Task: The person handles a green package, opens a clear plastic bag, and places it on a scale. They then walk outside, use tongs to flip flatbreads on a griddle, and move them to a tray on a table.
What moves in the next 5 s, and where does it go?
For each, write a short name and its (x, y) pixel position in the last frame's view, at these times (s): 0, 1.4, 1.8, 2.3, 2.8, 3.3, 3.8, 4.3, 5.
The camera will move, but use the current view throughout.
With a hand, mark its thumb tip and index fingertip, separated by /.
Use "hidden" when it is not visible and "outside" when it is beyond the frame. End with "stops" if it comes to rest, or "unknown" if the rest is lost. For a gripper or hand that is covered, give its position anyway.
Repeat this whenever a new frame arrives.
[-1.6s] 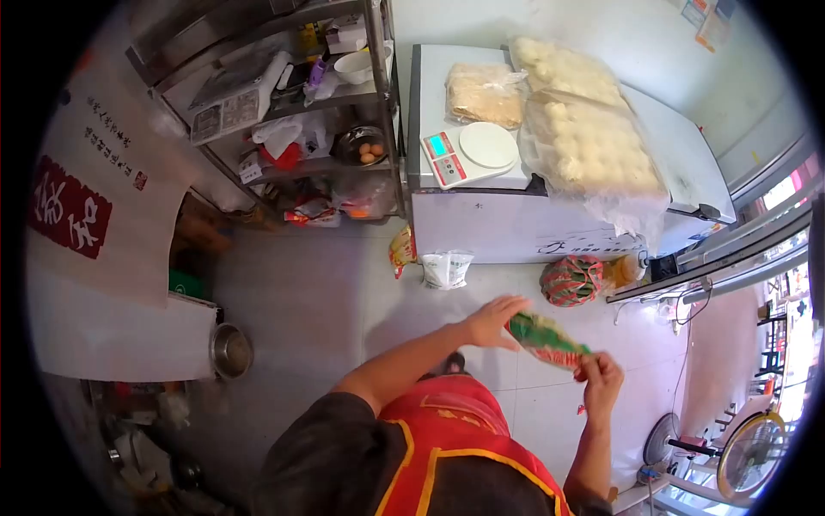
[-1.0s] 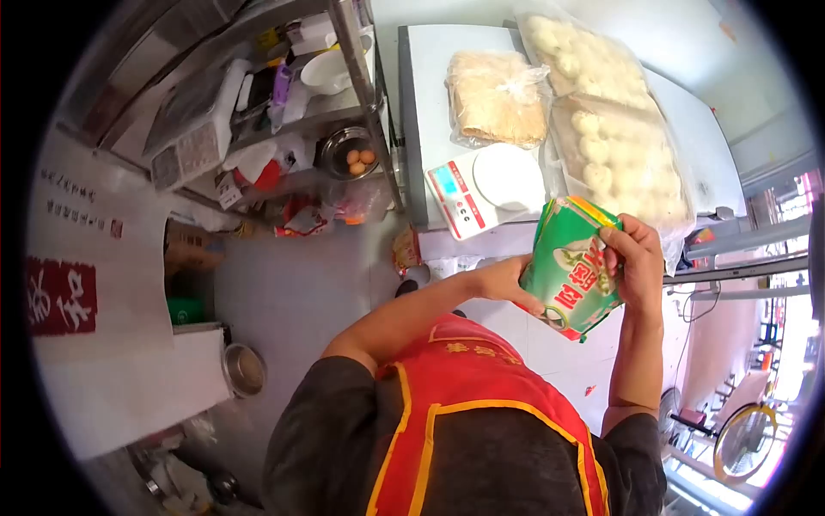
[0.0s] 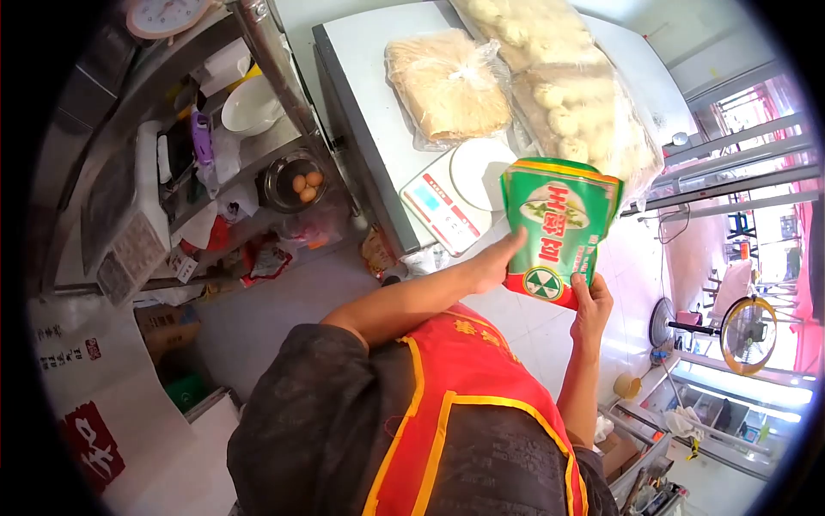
green and red package: (557, 232) (549, 197) (550, 195) (552, 198) (555, 215) (554, 232) (570, 242) (576, 237) (572, 233)
left hand: (525, 226)/(544, 233) (528, 205)/(545, 201) (518, 199)/(544, 200) (512, 197)/(537, 200) (514, 206)/(527, 206) (520, 214)/(525, 208) (494, 217)/(493, 203) (485, 209)/(486, 196) (510, 249)/(508, 237)
right hand: (577, 276)/(576, 270) (602, 212)/(607, 212) (604, 211)/(607, 210) (606, 216)/(612, 216) (600, 248)/(597, 245) (572, 267)/(565, 258) (584, 274)/(572, 266) (592, 273)/(581, 261) (593, 267)/(579, 256)

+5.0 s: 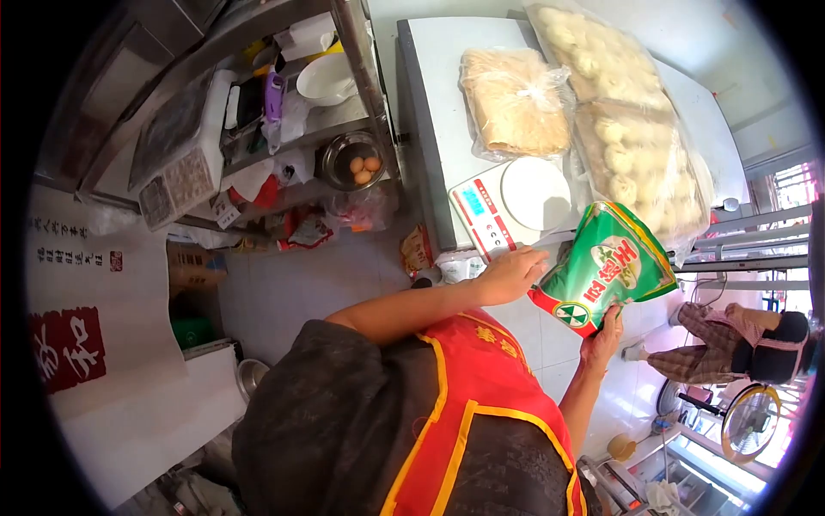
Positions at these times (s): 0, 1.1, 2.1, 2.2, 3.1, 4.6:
green and red package: (606, 268) (606, 274) (591, 249) (590, 243) (594, 224) (598, 230)
left hand: (542, 268)/(543, 257) (528, 282)/(524, 263) (558, 244)/(572, 243) (563, 248)/(575, 240) (573, 235)/(582, 226) (556, 210)/(580, 216)
right hand: (619, 306)/(608, 292) (618, 312)/(611, 298) (634, 268)/(622, 273) (634, 260)/(627, 270) (645, 230)/(643, 247) (649, 242)/(646, 253)

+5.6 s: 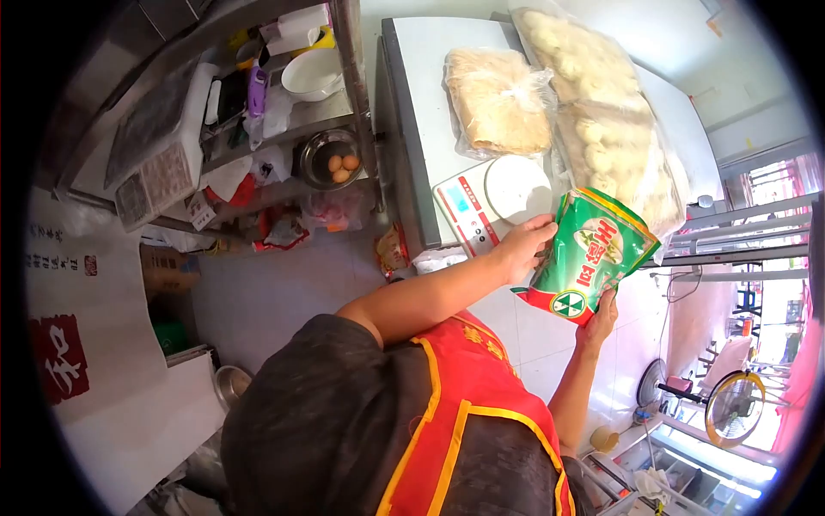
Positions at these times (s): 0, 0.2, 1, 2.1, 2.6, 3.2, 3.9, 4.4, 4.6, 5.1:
green and red package: (589, 254) (596, 265) (592, 270) (594, 283) (617, 312) (662, 331) (698, 303) (708, 269) (701, 279) (689, 297)
left hand: (556, 225)/(563, 222) (572, 242)/(576, 237) (575, 254)/(576, 255) (575, 258)/(576, 260) (603, 296)/(601, 292) (623, 350)/(630, 324) (668, 320)/(671, 301) (684, 290)/(685, 270) (678, 307)/(680, 281) (671, 352)/(664, 320)
right hand: (613, 290)/(602, 277) (607, 297)/(598, 281) (599, 296)/(589, 281) (592, 305)/(583, 291) (609, 342)/(605, 324) (646, 354)/(643, 339) (685, 323)/(683, 315) (701, 291)/(697, 284) (696, 295)/(690, 285) (688, 300)/(681, 290)

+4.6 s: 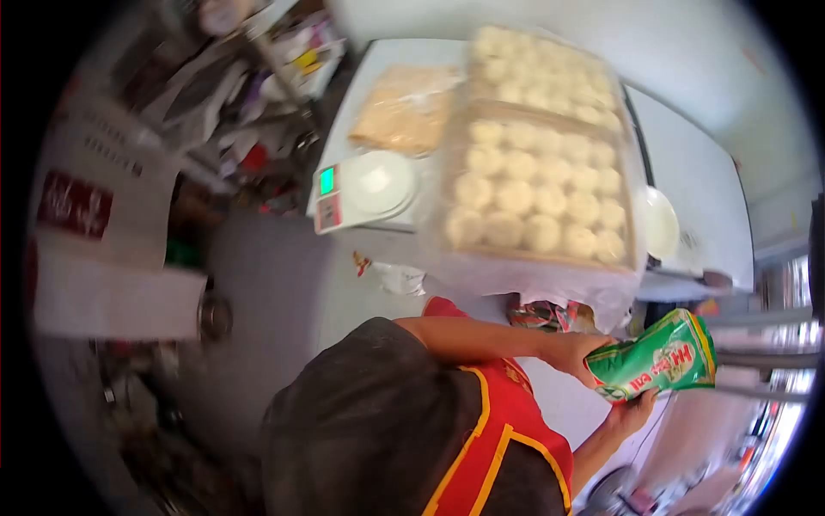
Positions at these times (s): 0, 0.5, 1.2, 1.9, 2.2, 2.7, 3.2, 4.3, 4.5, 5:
green and red package: (655, 359) (584, 361) (405, 294) (418, 140) (399, 82) (383, 80) (388, 93) stops
left hand: (590, 389)/(617, 352) (510, 441)/(526, 390) (321, 346)/(355, 298) (311, 207)/(323, 183) (275, 212)/(282, 204) (253, 193)/(261, 191) (255, 198)/(264, 197) (283, 264)/(286, 262) (283, 284)/(287, 280) (269, 280)/(273, 277)
right hand: (655, 387)/(656, 370) (608, 383)/(606, 365) (444, 337)/(455, 316) (429, 169)/(435, 159) (411, 101)/(412, 98) (378, 96)/(384, 90) (381, 114)/(393, 105) (265, 279)/(262, 275) (259, 295)/(256, 291) (252, 289)/(249, 290)

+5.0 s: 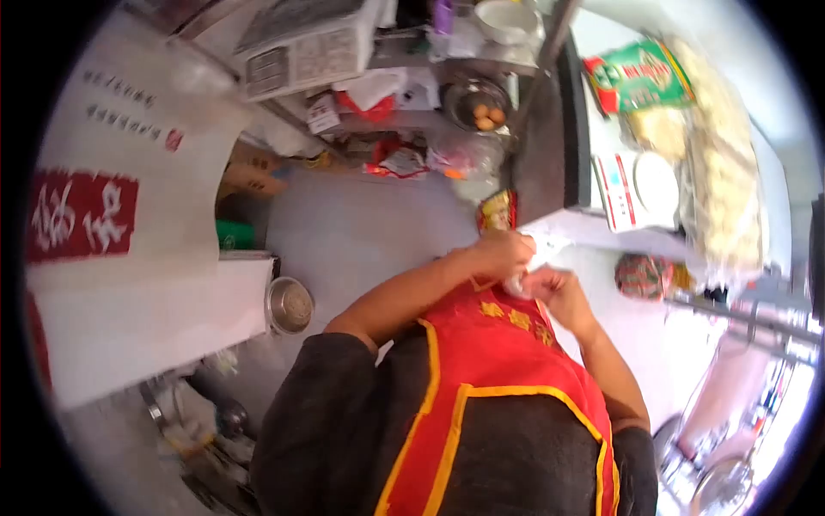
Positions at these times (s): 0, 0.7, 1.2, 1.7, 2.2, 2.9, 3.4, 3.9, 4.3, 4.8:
clear plastic bag: hidden (574, 283) (605, 294) (593, 288) (653, 293) (639, 296) (636, 290) (620, 262) (613, 266) (612, 235)
crumpled bunch of clear plastic bags: (518, 281) (552, 267) (588, 226) (593, 220) (541, 303) hidden hidden hidden hidden hidden
left hand: (522, 268)/(522, 263) (557, 248)/(560, 243) (577, 228)/(582, 229) (583, 206)/(584, 213) (574, 263)/(566, 272) (516, 323)/(514, 316) (514, 340)/(515, 336) (614, 246)/(612, 245) (602, 232)/(601, 229) (596, 174)/(594, 172)
right hand: (531, 287)/(526, 289) (591, 276)/(594, 269) (628, 322)/(622, 316) (605, 309)/(631, 300) (658, 309)/(655, 306) (648, 310)/(643, 309) (647, 305)/(643, 302) (644, 278)/(639, 280) (676, 280)/(673, 271) (646, 271)/(639, 268)

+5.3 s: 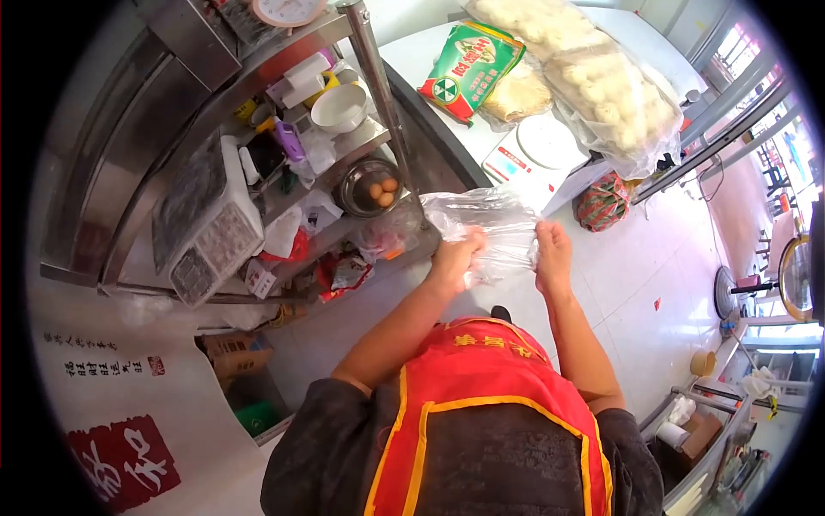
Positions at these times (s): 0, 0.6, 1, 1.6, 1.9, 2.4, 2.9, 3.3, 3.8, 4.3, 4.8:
white and red kitchen scale: (538, 156) (539, 158) (572, 168) (555, 157) (542, 143) (531, 139) (542, 139) (555, 150) (549, 150) stops
clear plastic bag: (487, 230) (438, 179) (473, 147) (492, 150) (496, 153) (486, 158) (484, 158) (477, 163) (463, 161) (463, 163) (481, 178)
left hand: (480, 238)/(484, 233) (416, 163)/(427, 174) (453, 136)/(462, 147) (492, 145)/(497, 155) (486, 146)/(494, 154) (476, 153)/(486, 159) (471, 155)/(480, 155) (442, 157)/(453, 157) (427, 157)/(439, 157) (442, 159)/(451, 155) (477, 174)/(480, 166)
right hand: (540, 223)/(536, 227) (544, 190)/(543, 187) (594, 202)/(588, 198) (587, 187)/(583, 185) (573, 167)/(578, 165) (564, 167)/(566, 157) (579, 160)/(582, 160) (589, 176)/(584, 178) (558, 207)/(548, 221) (487, 174)/(490, 172) (491, 184)/(484, 173)

